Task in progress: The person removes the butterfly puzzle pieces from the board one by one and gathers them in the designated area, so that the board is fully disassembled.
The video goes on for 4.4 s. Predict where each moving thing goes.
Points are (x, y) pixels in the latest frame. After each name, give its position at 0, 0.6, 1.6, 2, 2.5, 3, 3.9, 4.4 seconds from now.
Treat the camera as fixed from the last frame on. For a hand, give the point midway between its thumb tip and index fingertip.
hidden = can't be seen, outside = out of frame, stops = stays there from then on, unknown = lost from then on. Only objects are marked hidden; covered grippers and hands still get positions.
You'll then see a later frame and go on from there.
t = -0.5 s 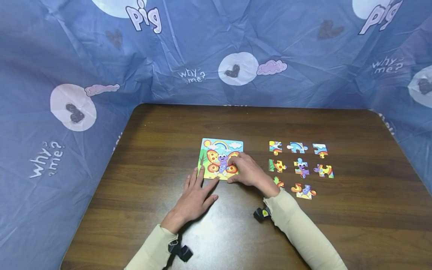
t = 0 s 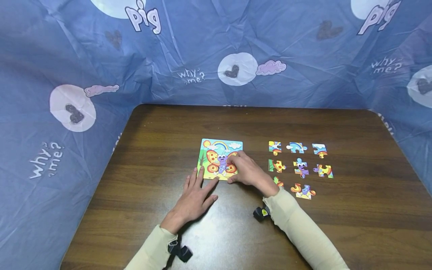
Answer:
orange butterfly wing puzzle piece: (232, 170) (237, 168) (265, 168) (283, 170) (304, 175) (323, 181) (330, 194) (329, 194)
right hand: (225, 172) (230, 169) (255, 168) (272, 170) (292, 174) (310, 180) (317, 193) (315, 194)

